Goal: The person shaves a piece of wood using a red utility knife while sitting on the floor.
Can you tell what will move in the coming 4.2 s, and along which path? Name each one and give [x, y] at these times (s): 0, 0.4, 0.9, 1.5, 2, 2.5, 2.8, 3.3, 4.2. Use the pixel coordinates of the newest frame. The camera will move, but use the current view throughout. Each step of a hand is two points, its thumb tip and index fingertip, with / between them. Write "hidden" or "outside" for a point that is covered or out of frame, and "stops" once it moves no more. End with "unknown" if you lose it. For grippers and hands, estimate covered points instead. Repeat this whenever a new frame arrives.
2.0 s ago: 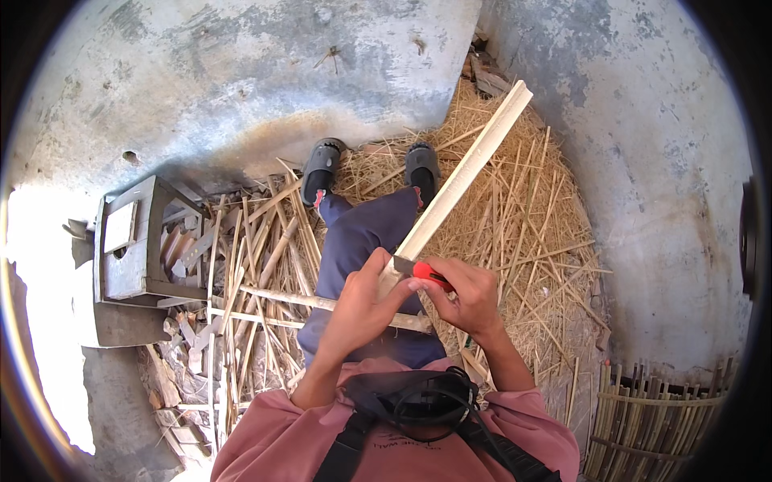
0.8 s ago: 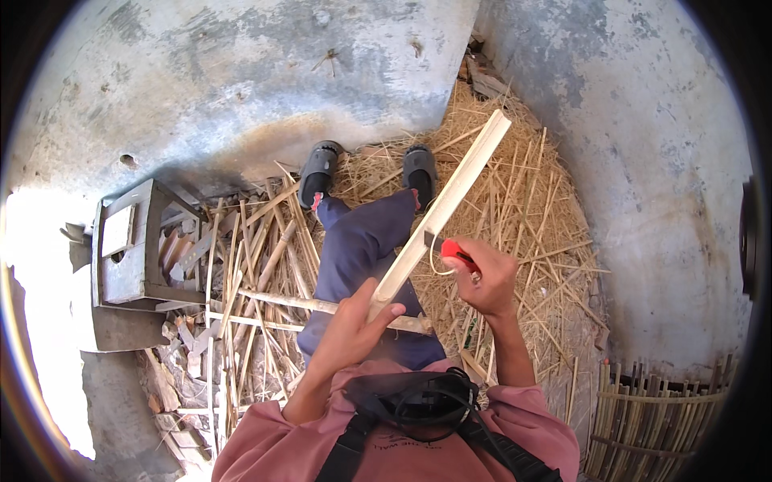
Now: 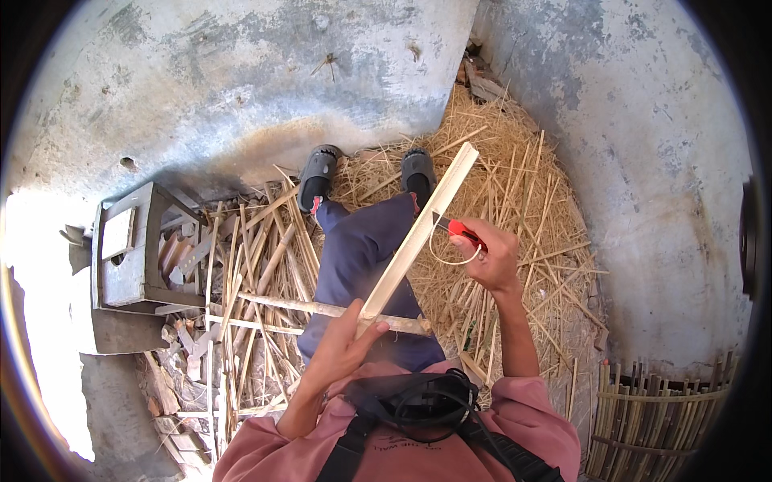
flat pale bamboo strip: [416, 239] [412, 257] [357, 247] [400, 207] [417, 202] [441, 201] stops
red utility knife: [460, 230] [482, 206] [506, 217] [528, 226] [523, 226] [421, 279] [414, 280] [412, 277] [419, 266]
left hand: [386, 322]/[372, 321] [383, 334]/[372, 327] [339, 328]/[338, 323] [370, 289]/[365, 287] [386, 286]/[382, 282] [416, 298]/[402, 272] [412, 294]/[402, 278] [406, 284]/[391, 288] [412, 276]/[406, 276]
right hand: [454, 235]/[459, 220] [476, 212]/[480, 199] [540, 194]/[532, 201] [543, 215]/[527, 203] [539, 216]/[512, 207] [420, 290]/[425, 265] [416, 294]/[417, 265] [414, 291]/[414, 262] [422, 277]/[426, 254]

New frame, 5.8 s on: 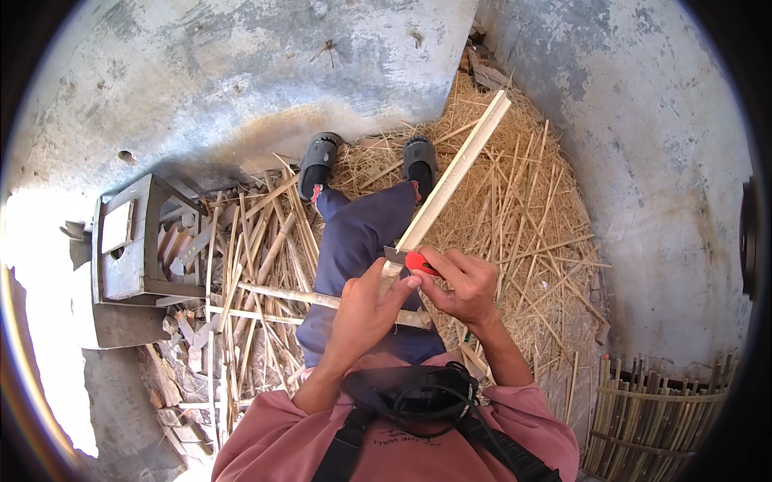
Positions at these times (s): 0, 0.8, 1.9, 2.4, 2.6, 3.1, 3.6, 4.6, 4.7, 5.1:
flat pale bamboo strip: [439, 196] [439, 215] [417, 192] [452, 222] [459, 224] [457, 219] [445, 223] [450, 179] stops
red utility knife: [415, 261] [447, 234] [500, 222] [488, 216] [509, 205] [524, 197] [498, 201] [419, 258] [419, 255] [421, 250]
left hand: [418, 276]/[400, 270] [411, 297]/[390, 290] [389, 263]/[396, 252] [403, 263]/[427, 268] [410, 271]/[428, 253] [376, 287]/[377, 252] [398, 271]/[405, 261] [420, 266]/[403, 245] [417, 264]/[403, 249] [417, 256]/[407, 254]
right hand: [418, 273]/[421, 248] [444, 240]/[451, 221] [495, 218]/[485, 208] [465, 214]/[451, 187] [493, 197]/[472, 175] [520, 188]/[498, 166] [493, 193]/[472, 173] [416, 268]/[421, 244] [418, 267]/[420, 241] [422, 262]/[424, 235]

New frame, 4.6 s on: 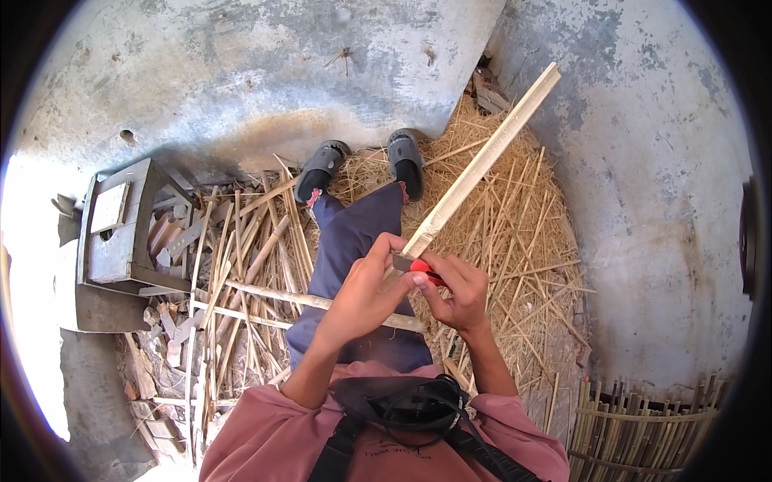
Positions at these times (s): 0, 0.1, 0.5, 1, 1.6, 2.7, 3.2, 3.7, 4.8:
flat pale bamboo strip: [457, 194] [457, 189] [457, 192] [460, 194] [465, 187] [451, 183] [452, 189] [453, 179] [444, 211]
red utility knife: [420, 268] [420, 265] [423, 260] [426, 258] [430, 260] [440, 268] [429, 263] [430, 258] [454, 223]
left hand: [422, 274]/[406, 254] [419, 273]/[406, 258] [420, 265]/[408, 263] [424, 262]/[402, 268] [426, 263]/[410, 269] [422, 276]/[408, 272] [423, 275]/[413, 263] [427, 268]/[420, 265] [414, 278]/[393, 283]
right hand: [417, 277]/[423, 254] [418, 276]/[423, 251] [423, 272]/[427, 245] [423, 270]/[431, 243] [426, 267]/[436, 240] [430, 277]/[435, 253] [428, 272]/[432, 244] [426, 267]/[433, 240] [448, 239]/[457, 217]

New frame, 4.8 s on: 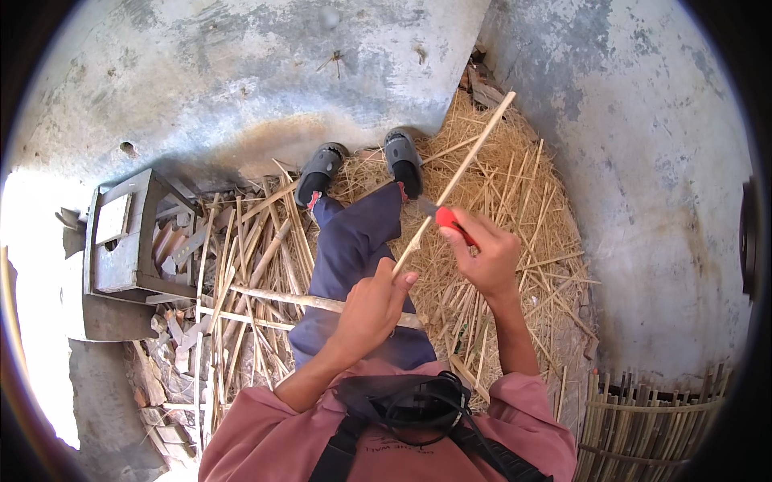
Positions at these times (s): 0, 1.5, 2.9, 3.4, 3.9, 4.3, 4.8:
flat pale bamboo strip: [437, 207] [465, 197] [454, 238] [454, 229] [458, 220] [458, 208] [456, 201]
red utility knife: [446, 218] [450, 258] [510, 211] [445, 260] [439, 270] [433, 276] [431, 280]
left hand: [410, 275]/[389, 280] [399, 263]/[406, 272] [399, 292]/[388, 297] [396, 286]/[406, 284] [413, 285]/[402, 267] [423, 289]/[402, 259] [429, 296]/[401, 262]
right hand: [442, 234]/[449, 213] [439, 267]/[443, 245] [499, 220]/[504, 208] [440, 268]/[450, 250] [430, 282]/[442, 264] [426, 287]/[436, 267] [425, 290]/[433, 267]

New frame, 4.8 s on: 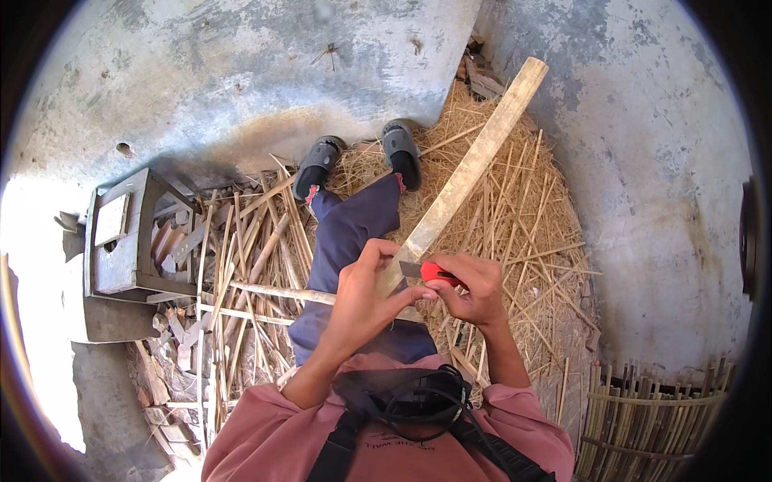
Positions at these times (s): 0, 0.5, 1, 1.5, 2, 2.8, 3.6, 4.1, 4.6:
flat pale bamboo strip: [455, 192] [455, 192] [449, 185] [436, 182] [440, 186] [437, 188] [433, 210] [426, 240] [400, 237]
red utility knife: [431, 272] [427, 272] [427, 267] [424, 260] [428, 263] [426, 259] [459, 227] [502, 185] [546, 183]
left hand: [429, 288]/[400, 255] [423, 284]/[397, 257] [420, 277]/[392, 262] [418, 274]/[385, 264] [428, 287]/[392, 259] [420, 270]/[384, 252] [415, 291]/[378, 281] [402, 308]/[372, 298] [377, 304]/[354, 300]
right hand: [424, 283]/[432, 259] [424, 281]/[430, 257] [421, 276]/[429, 252] [418, 271]/[427, 247] [423, 274]/[426, 249] [423, 267]/[428, 245] [457, 231]/[463, 215] [494, 189]/[499, 178] [540, 188]/[535, 191]

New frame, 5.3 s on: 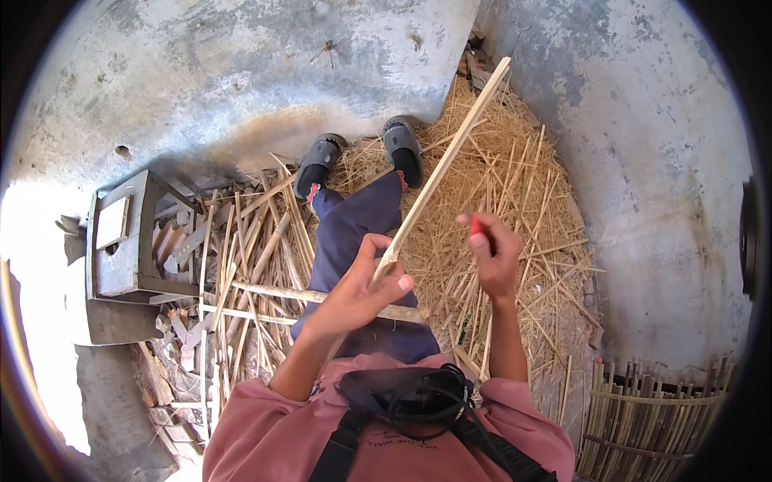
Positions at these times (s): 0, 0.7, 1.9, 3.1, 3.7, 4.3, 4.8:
flat pale bamboo strip: [420, 202] [430, 193] [437, 198] [419, 238] [412, 239] [419, 229] [425, 228]
red utility knife: [478, 229] [415, 262] [426, 260] [491, 184] [552, 182] [473, 229] [508, 228]
left hand: [411, 277]/[397, 252] [421, 277]/[403, 257] [427, 282]/[391, 271] [399, 313]/[372, 311] [371, 292]/[382, 308] [394, 273]/[404, 278] [398, 270]/[404, 273]
right hand: [465, 233]/[465, 220] [416, 271]/[422, 247] [420, 269]/[431, 248] [487, 190]/[494, 178] [533, 188]/[534, 179] [472, 234]/[479, 226] [497, 239]/[507, 225]

